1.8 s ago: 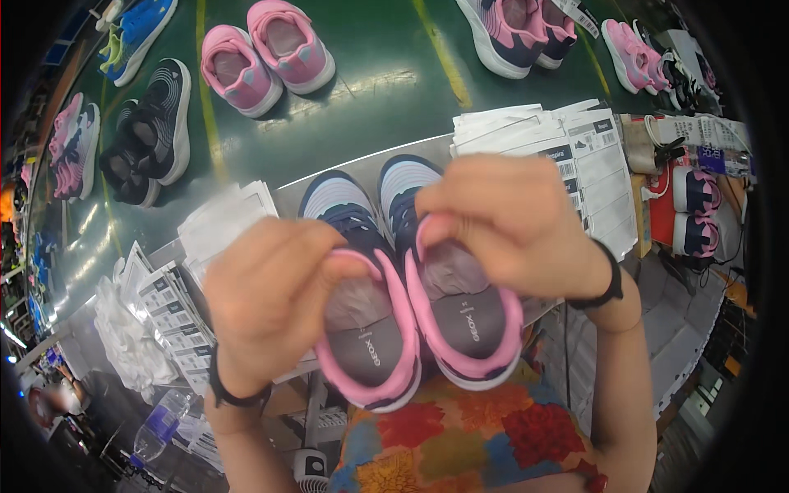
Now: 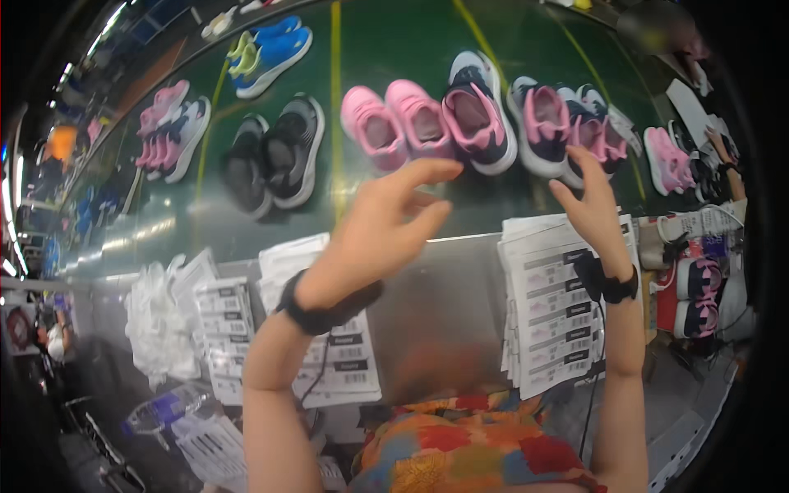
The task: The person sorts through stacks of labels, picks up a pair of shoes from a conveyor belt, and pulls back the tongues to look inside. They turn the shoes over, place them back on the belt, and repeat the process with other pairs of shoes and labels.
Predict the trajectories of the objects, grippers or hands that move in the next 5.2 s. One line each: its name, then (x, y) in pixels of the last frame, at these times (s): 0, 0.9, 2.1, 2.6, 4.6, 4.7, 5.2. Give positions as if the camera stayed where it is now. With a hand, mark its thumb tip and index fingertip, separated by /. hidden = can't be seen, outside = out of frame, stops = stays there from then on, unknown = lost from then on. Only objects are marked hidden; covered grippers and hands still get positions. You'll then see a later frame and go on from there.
pink sneaker: (374, 127) (374, 127) (374, 127) (374, 127) (391, 326) (392, 323) (413, 224)
pink sneaker: (419, 122) (419, 122) (419, 122) (419, 122) (443, 323) (450, 320) (507, 234)
white barcode label: hidden (312, 322) (289, 356) (547, 135) hidden hidden hidden
left hand: (440, 214)/(447, 170) (314, 349)/(299, 296) (272, 304)/(293, 294) (348, 276)/(334, 214) (381, 358)/(387, 306) (364, 344)/(367, 288) (385, 206)/(375, 170)
right hand: (556, 183)/(564, 152) (351, 334)/(340, 311) (313, 392)/(316, 387) (567, 144)/(589, 139) (472, 347)/(450, 305) (482, 333)/(458, 285) (522, 260)/(508, 220)

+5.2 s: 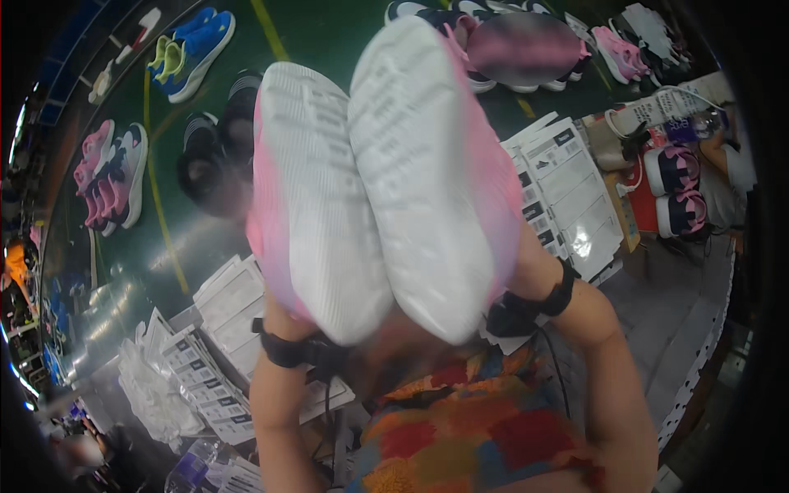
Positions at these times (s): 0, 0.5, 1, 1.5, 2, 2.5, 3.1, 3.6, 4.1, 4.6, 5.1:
pink sneaker: (318, 203) (348, 81) stops
pink sneaker: (432, 179) (445, 85) stops
black striped sneaker: (205, 163) (205, 163) (205, 163) (205, 163) (229, 144) (267, 151) (296, 132) (311, 117) (336, 322) (329, 333) (326, 337)
black striped sneaker: (242, 123) (242, 123) (242, 123) (242, 123) (283, 112) (311, 116) (321, 85) (342, 79) (381, 287) (375, 308) (377, 314)
pair of blue and lime sneakers: (191, 54) (191, 54) (191, 54) (191, 54) (191, 54) (191, 54) (220, 25) (103, 285) (172, 372) stops
white barcode label: (504, 223) (504, 223) (504, 223) (546, 337) (485, 81) hidden hidden hidden hidden hidden hidden
left hand: (290, 193)/(275, 158) (446, 259)/(455, 188) (468, 271)/(467, 209) (453, 266)/(463, 200) (300, 172)/(268, 128) (226, 99)/(202, 82) (240, 50)/(227, 40) (109, 346)/(115, 321) (235, 406)/(203, 392) (360, 359)/(343, 354) (347, 375)/(322, 353)
right hand: (455, 205)/(430, 163) (548, 216)/(551, 205) (543, 214)/(543, 205) (622, 243)/(629, 231) (482, 103)/(507, 82) (463, 138)/(471, 106) (354, 186)/(337, 140) (350, 151)/(344, 111) (407, 386)/(392, 364) (411, 331)/(398, 318) (356, 264)/(359, 261)

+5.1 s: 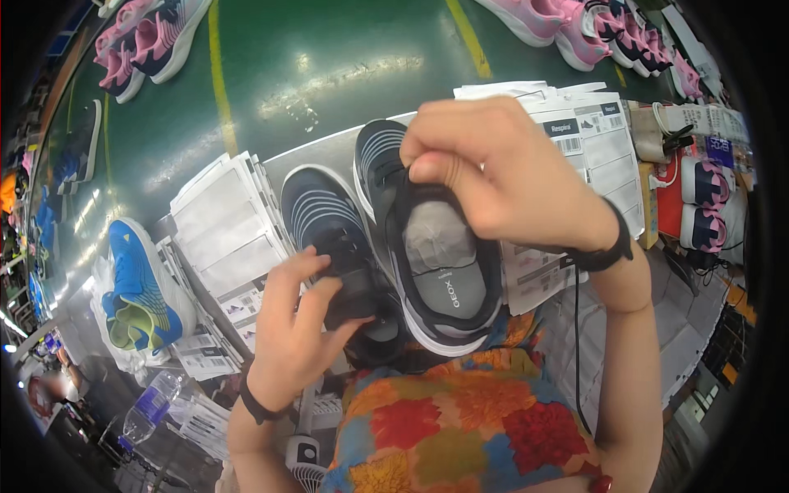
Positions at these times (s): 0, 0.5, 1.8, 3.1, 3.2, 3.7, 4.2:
black striped sneaker: (339, 261) (334, 270) (318, 184) outside stops
black striped sneaker: (428, 240) (423, 241) (514, 168) (563, 22) stops
left hand: (357, 315)/(336, 281) (314, 213)/(295, 211) (353, 100)/(317, 52) unknown
right hand: (427, 165)/(430, 162) (374, 144)/(386, 144) (572, 189)/(557, 118) (569, 118)/(567, 113) (559, 110)/(562, 109) (555, 115)/(563, 119) (560, 106)/(564, 113)

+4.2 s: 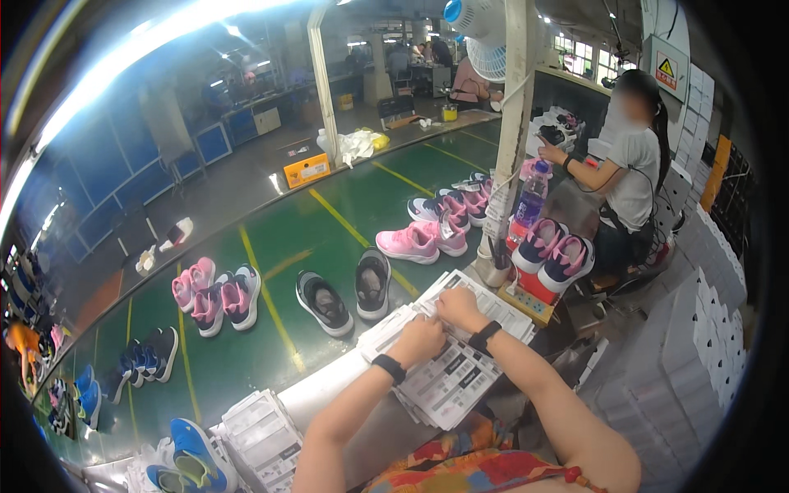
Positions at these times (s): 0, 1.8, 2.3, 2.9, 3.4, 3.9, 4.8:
navy and pink sneaker: (242, 297) (242, 297) (242, 297) (242, 297) (242, 297) (276, 322) (369, 409)
navy and pink sneaker: (210, 308) (210, 308) (210, 308) (210, 308) (210, 308) (246, 327) (338, 448)
white label backing sheet: (487, 308) (476, 308) (488, 275) (613, 336) (589, 351) hidden hidden
left hand: (444, 335)/(439, 328) (410, 392)/(410, 380) (433, 352)/(428, 340) (462, 325)/(455, 341) (276, 316)/(253, 284) (268, 335)/(261, 340) (311, 399)/(309, 399)
right hand: (439, 302)/(446, 304) (470, 344)/(473, 337) (518, 308)/(519, 299) (602, 348)/(602, 349) (571, 336)/(570, 341) (533, 327)/(533, 316) (331, 373)/(334, 378)

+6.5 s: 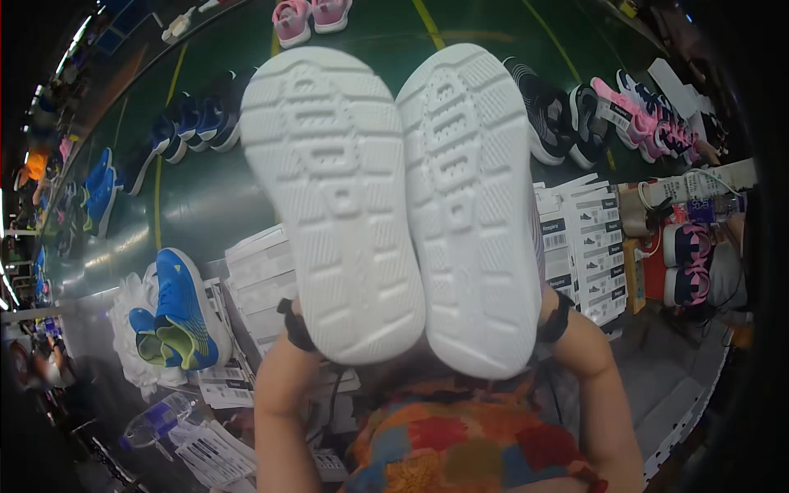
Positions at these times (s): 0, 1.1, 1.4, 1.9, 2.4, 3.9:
navy and pink sneaker: (471, 210) (590, 114) stops
navy and pink sneaker: (333, 203) (541, 94) stops
pink sneaker: (292, 22) (292, 22) (292, 22) (292, 22) (292, 22) (392, 355)
pink sneaker: (330, 14) (330, 14) (330, 14) (330, 14) (330, 14) (440, 343)
white barcode label: hidden (307, 350) (291, 351) (468, 91) hidden hidden
left hand: (329, 200)/(359, 170) (310, 354)/(304, 314) (276, 316)/(287, 288) (346, 266)/(329, 194) (422, 76)/(431, 74) (383, 344)/(378, 329)
right hand: (507, 212)/(483, 188) (339, 347)/(339, 330) (323, 387)/(319, 372) (462, 97)/(491, 82) (495, 267)/(510, 216) (445, 337)/(438, 318)

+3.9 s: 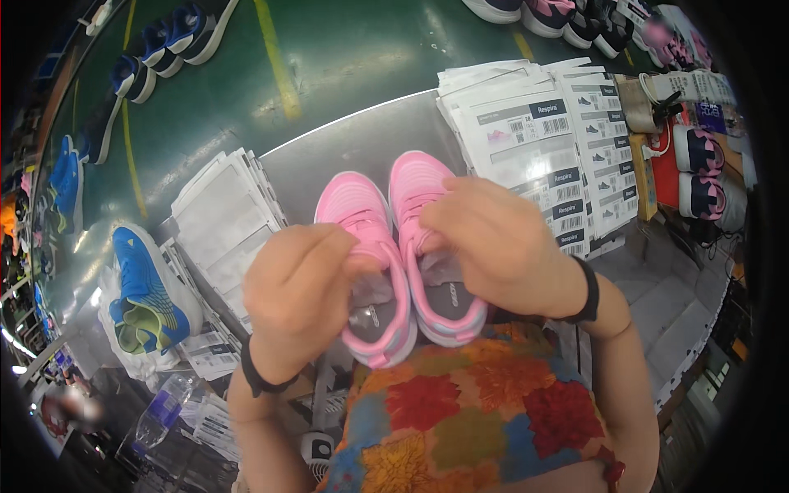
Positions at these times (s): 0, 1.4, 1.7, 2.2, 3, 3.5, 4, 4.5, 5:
pair of blue and lime sneakers: (149, 293) (149, 293) (149, 293) (149, 293) (149, 293) (149, 293) (149, 293) (149, 293) (102, 259)
pink sneaker: (365, 269) (277, 167) (340, 49) (396, 7) (396, 7) outside outside stops
pink sneaker: (436, 246) (549, 133) (488, 34) (488, 12) (488, 12) outside outside stops
pair of black sneakers with blue lining: (191, 30) (191, 30) (191, 30) (191, 30) (191, 30) (191, 30) (232, 2) (285, 201) (285, 201)
white barcode label: (538, 187) hidden hidden (555, 183) (680, 328) outside stops
left hand: (363, 259)/(350, 239) (186, 312)/(151, 204) (281, 71)/(285, 29) (482, 213)/(515, 153) (465, 164)/(492, 102) (440, 5)/outside (248, 38)/(222, 24) (238, 291)/(215, 275) (111, 297)/(104, 290)
right hand: (442, 240)/(429, 215) (528, 231)/(497, 108) (513, 78)/(501, 25) (580, 175)/(582, 165) (698, 265)/(673, 265) outside (501, 223)/(513, 163) (430, 287)/(423, 189) (459, 258)/(459, 170)

